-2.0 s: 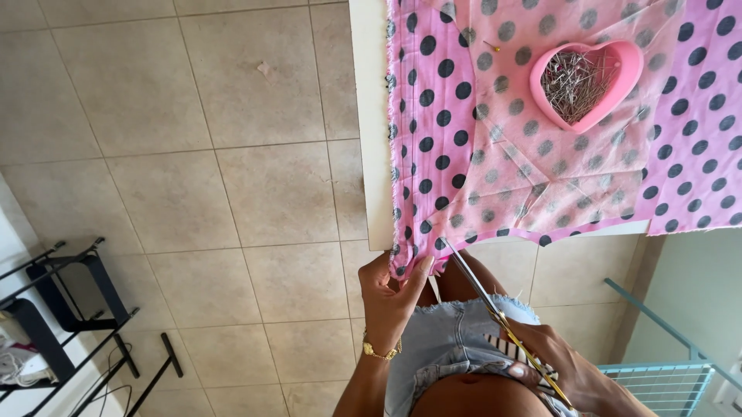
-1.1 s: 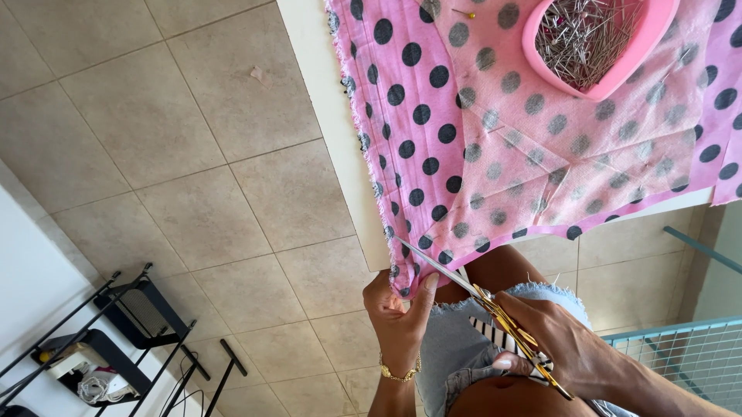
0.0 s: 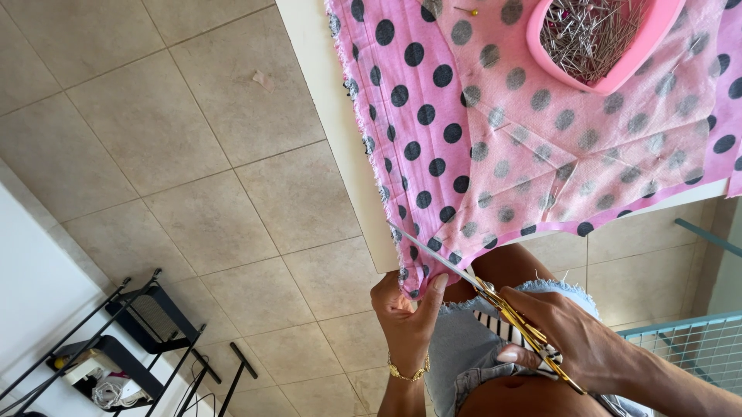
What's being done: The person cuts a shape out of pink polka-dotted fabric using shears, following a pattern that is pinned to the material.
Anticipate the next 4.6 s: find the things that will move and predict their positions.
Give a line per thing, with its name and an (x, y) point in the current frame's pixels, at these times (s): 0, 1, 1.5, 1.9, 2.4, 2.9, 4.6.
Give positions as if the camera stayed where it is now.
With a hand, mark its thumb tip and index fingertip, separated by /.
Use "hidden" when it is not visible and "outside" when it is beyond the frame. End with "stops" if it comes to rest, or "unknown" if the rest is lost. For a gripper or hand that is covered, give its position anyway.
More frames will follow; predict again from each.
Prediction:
gold-handled shears: (483, 288) (476, 282) (468, 275) (458, 268) (454, 267) (491, 366) hidden
small polka-dot fabric scrap: (420, 272) (420, 269) (419, 264) (420, 264) (421, 262) (451, 328) hidden
left hand: (446, 273)/(437, 288) (449, 272)/(439, 287) (451, 270)/(429, 301) (453, 271)/(440, 294) (456, 272)/(446, 294) (455, 363)/(446, 357) (358, 258)/(320, 203)
right hand: (493, 352)/(487, 322) (481, 341)/(502, 331) (472, 334)/(486, 324) (475, 329)/(456, 277) (463, 329)/(437, 300) outside/(501, 373) unknown

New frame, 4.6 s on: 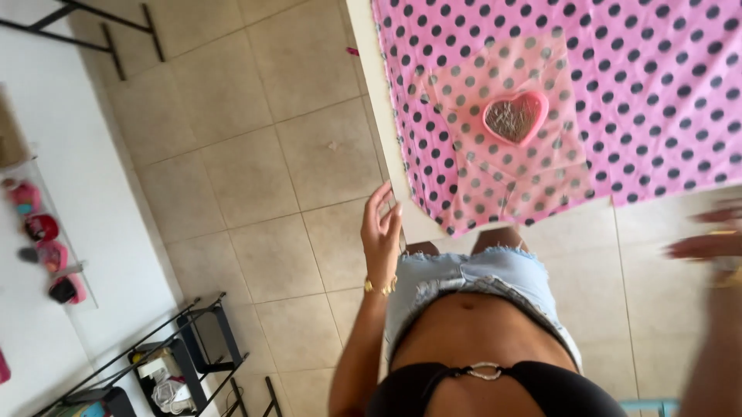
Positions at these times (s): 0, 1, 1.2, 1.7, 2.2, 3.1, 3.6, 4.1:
gold-handled shears: hidden (416, 305) (383, 295) (400, 255) (404, 239) (402, 240) (399, 244) (402, 246)
left hand: (398, 207)/(384, 184) (428, 189)/(414, 205) (430, 190)/(409, 203) (431, 193)/(411, 205) (428, 192)/(404, 208) (422, 195)/(400, 208) (420, 194)/(399, 207) (428, 194)/(413, 209)

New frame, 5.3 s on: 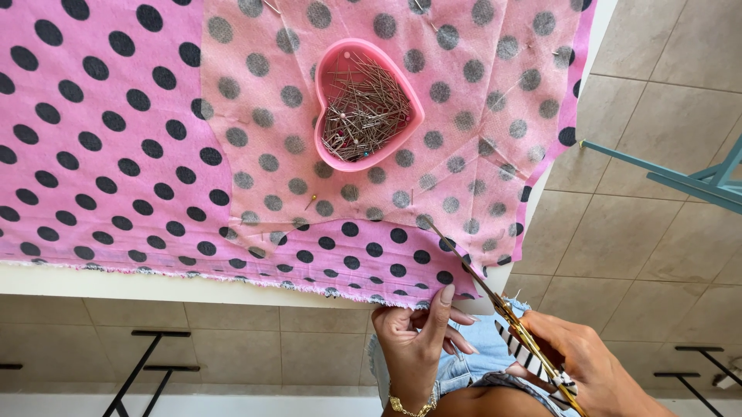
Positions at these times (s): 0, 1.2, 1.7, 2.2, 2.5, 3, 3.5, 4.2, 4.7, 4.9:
gold-handled shears: (502, 306) (511, 286) (525, 278) (514, 265) (516, 265) (523, 259) (507, 250) (506, 243) (496, 239) (502, 235)
curved polka-dot fabric offcut: (366, 261) (366, 262) (366, 263) (369, 259) (369, 260) (370, 260) (377, 260) stops
left hand: (451, 290)/(456, 329) (448, 295)/(458, 327) (444, 299)/(455, 325) (441, 302)/(455, 316) (439, 302)/(449, 331) (437, 304)/(445, 335) (440, 306)/(444, 336) (440, 309)/(431, 347) (443, 309)/(443, 343) (440, 308)/(438, 346)
right hand: (507, 367)/(520, 354) (525, 348)/(562, 334) (546, 341)/(586, 325) (531, 327)/(569, 309) (532, 326)/(568, 307) (545, 322)/(572, 298) (531, 312)/(564, 291) (536, 305)/(551, 268) (519, 302)/(524, 272) (527, 298)/(530, 265)

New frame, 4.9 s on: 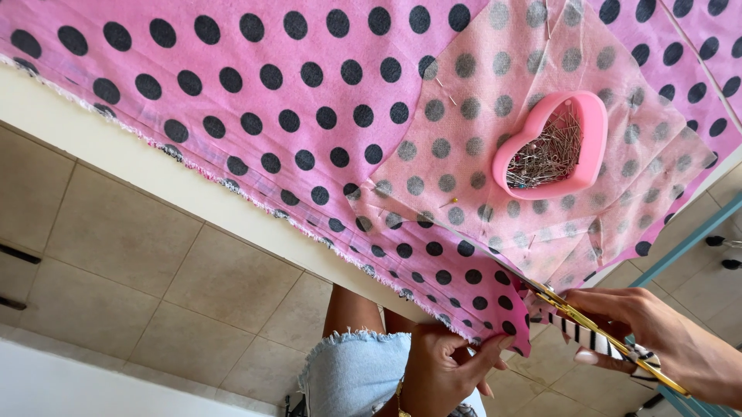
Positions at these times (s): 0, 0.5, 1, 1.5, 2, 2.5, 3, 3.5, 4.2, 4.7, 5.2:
gold-handled shears: (547, 294) (545, 287) (543, 280) (545, 271) (541, 259) (562, 248) (575, 231) (577, 224) (587, 208) (577, 203) (582, 195)
curved polka-dot fabric offcut: (451, 277) (454, 278) (453, 279) (455, 279) (466, 282) (475, 283) (482, 280) (490, 281) (489, 283) (492, 282) (498, 283)
left hand: (512, 339)/(488, 373) (511, 341)/(481, 374) (511, 345)/(482, 370) (509, 344)/(482, 374) (512, 348)/(489, 369) (517, 349)/(493, 370) (520, 345)/(496, 376) (521, 346)/(499, 373) (519, 349)/(499, 375) (517, 350)/(496, 371) (521, 348)/(504, 363)
right hand: (562, 355)/(559, 328) (569, 349)/(546, 309) (567, 340)/(548, 274) (592, 308)/(566, 273) (576, 326)/(553, 254) (628, 263)/(588, 230) (616, 271)/(613, 252) (634, 287)/(609, 233) (639, 232)/(630, 221) (646, 234)/(604, 182) (657, 218)/(603, 165)

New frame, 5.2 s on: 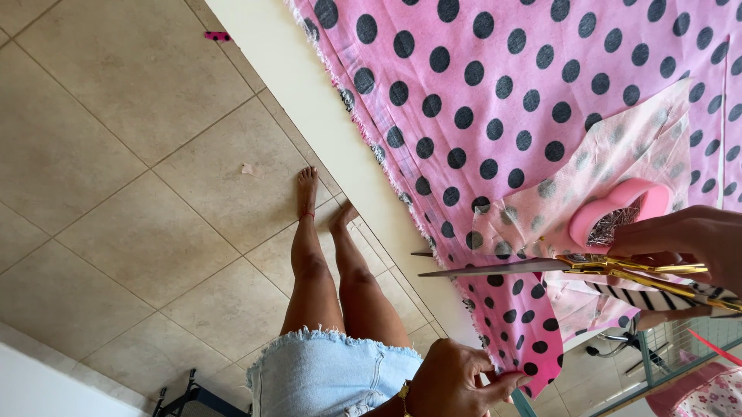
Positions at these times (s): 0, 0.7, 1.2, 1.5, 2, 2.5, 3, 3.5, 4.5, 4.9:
gold-handled shears: (583, 264) (579, 259) (568, 260) (566, 256) (560, 265) (556, 278) outside outside (714, 276) outside
curved polka-dot fabric offcut: (515, 319) (513, 317) (518, 319) (517, 319) (520, 323) (510, 334) outside outside outside outside
left hand: (530, 380)/(503, 391) (532, 383)/(507, 392) (533, 380)/(498, 393) (534, 381)/(489, 393) (534, 382)/(481, 395) (523, 401)/(493, 413) outside outside (495, 35)/outside (494, 204)/(596, 127)
right hand: (638, 298)/(606, 246) (633, 266)/(601, 262) (617, 292)/(598, 257) (615, 312)/(620, 273) (634, 266)/(598, 244) (614, 311)/(605, 281) outside outside (666, 271)/(728, 291) outside

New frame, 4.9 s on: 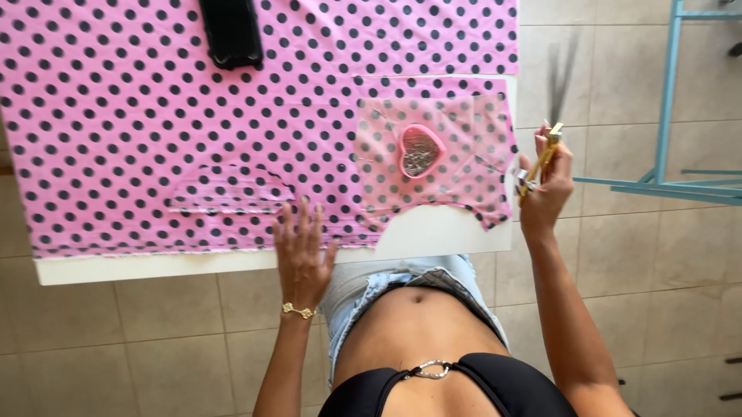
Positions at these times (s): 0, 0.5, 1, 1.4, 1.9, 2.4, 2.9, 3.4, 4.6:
gold-handled shears: (553, 137) (555, 242) (482, 269) (459, 268) (421, 256) (408, 251) (408, 250) (406, 248) (401, 245)
left hand: (337, 239)/(320, 207) (387, 286)/(369, 270) (376, 281)/(356, 266) (372, 257)/(375, 248) (369, 241)/(377, 247) (370, 236)/(376, 244) stops
right hand: (515, 159)/(540, 142) (545, 276)/(545, 252) (496, 289)/(499, 286) (472, 285)/(481, 285) (432, 280)/(438, 280) (418, 278)/(423, 274) (417, 276)/(423, 272) (415, 274)/(422, 272) (410, 269)/(419, 268)

